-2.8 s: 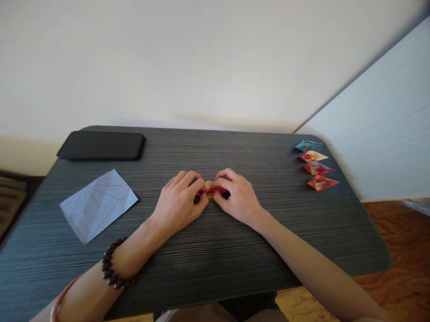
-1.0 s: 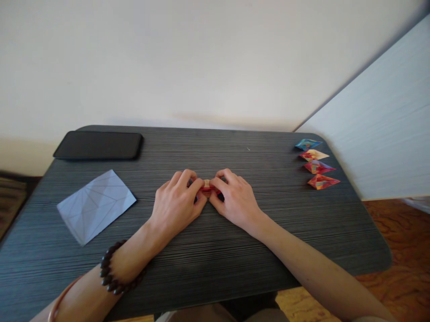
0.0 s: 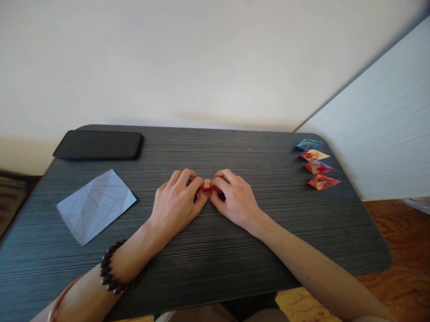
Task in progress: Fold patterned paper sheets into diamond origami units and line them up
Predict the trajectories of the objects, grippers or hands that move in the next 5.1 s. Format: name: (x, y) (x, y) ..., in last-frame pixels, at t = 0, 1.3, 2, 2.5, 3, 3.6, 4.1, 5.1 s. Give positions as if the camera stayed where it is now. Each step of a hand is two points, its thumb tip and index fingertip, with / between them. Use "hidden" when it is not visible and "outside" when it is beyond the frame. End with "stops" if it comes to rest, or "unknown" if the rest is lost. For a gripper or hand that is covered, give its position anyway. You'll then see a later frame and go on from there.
red and yellow origami unit: (207, 188) (208, 188) (208, 187) (209, 184) (207, 184) (211, 180) (225, 180) (321, 190)
left hand: (199, 188)/(201, 187) (201, 188)/(202, 187) (200, 191)/(201, 183) (198, 189)/(199, 185) (196, 187)/(197, 183) (199, 186)/(197, 184) (209, 189)/(209, 181) (226, 205)/(225, 182)
right hand: (214, 190)/(211, 188) (215, 189)/(210, 188) (216, 188)/(210, 187) (222, 187)/(220, 178) (220, 189)/(219, 183) (227, 176)/(223, 173) (246, 181)/(240, 176) (348, 200)/(349, 187)

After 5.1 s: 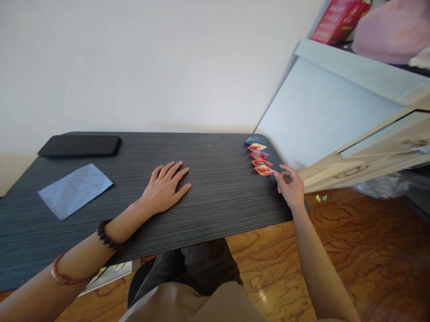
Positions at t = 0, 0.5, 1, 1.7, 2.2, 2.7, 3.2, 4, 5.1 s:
lavender patterned paper sheet: (75, 190) (75, 190) (79, 184) (129, 167) (175, 157) (174, 163) (174, 166) stops
left hand: (190, 185)/(191, 169) (187, 188)/(190, 172) (114, 191)/(110, 174) (134, 181)/(140, 175) (166, 156)/(165, 155) (167, 161)/(170, 164) stops
right hand: (279, 174)/(282, 167) (214, 180)/(212, 178) (192, 175)/(189, 173) (188, 174)/(186, 170) (186, 160)/(186, 159) (187, 158)/(188, 162) (187, 161)/(186, 166) (189, 162)/(176, 161) (185, 165)/(182, 161)

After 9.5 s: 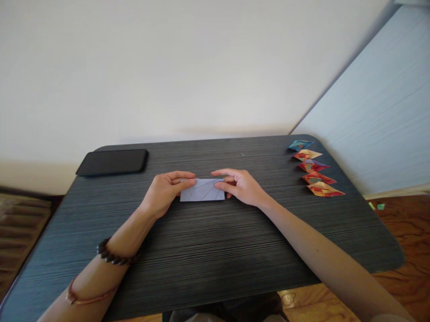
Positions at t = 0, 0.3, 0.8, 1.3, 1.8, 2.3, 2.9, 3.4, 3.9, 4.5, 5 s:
lavender patterned paper sheet: (202, 190) (202, 190) (203, 189) (208, 196) (209, 199) (210, 199) (211, 199) (211, 199) (209, 200) (204, 197) (204, 193)
left hand: (196, 182)/(195, 176) (197, 182)/(195, 177) (198, 182)/(196, 177) (206, 190)/(203, 185) (206, 192)/(206, 187) (202, 193)/(205, 192) (195, 192)/(200, 192) (201, 191)/(205, 192) (203, 194)/(206, 193) (194, 186)/(194, 186) (196, 185)/(195, 187)
right hand: (217, 186)/(211, 176) (217, 188)/(211, 174) (217, 188)/(212, 175) (209, 192)/(209, 192) (210, 192)/(209, 195) (210, 194)/(210, 197) (212, 195)/(212, 197) (214, 194)/(214, 196) (213, 193)/(213, 195) (223, 190)/(224, 197) (217, 187)/(216, 186)

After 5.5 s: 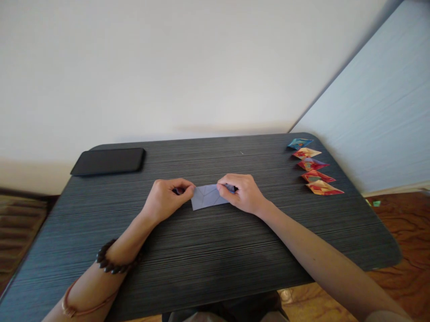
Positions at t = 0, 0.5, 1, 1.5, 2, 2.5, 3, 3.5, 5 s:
lavender patterned paper sheet: (211, 196) (215, 196) (207, 194) (201, 195) (199, 195) (199, 195) (199, 195) (200, 195) (204, 193)
left hand: (194, 188)/(196, 191) (185, 184)/(187, 183) (202, 197)/(210, 192) (194, 191)/(204, 186) (191, 194)/(204, 186) (191, 193)/(205, 184) (191, 193)/(206, 185) (192, 193)/(205, 186) (205, 191)/(205, 185)
right hand: (218, 187)/(216, 192) (223, 184)/(222, 189) (214, 190)/(218, 185) (215, 195)/(206, 190) (216, 197)/(204, 190) (216, 196)/(204, 190) (216, 197)/(205, 191) (216, 197)/(205, 192) (214, 191)/(212, 192)

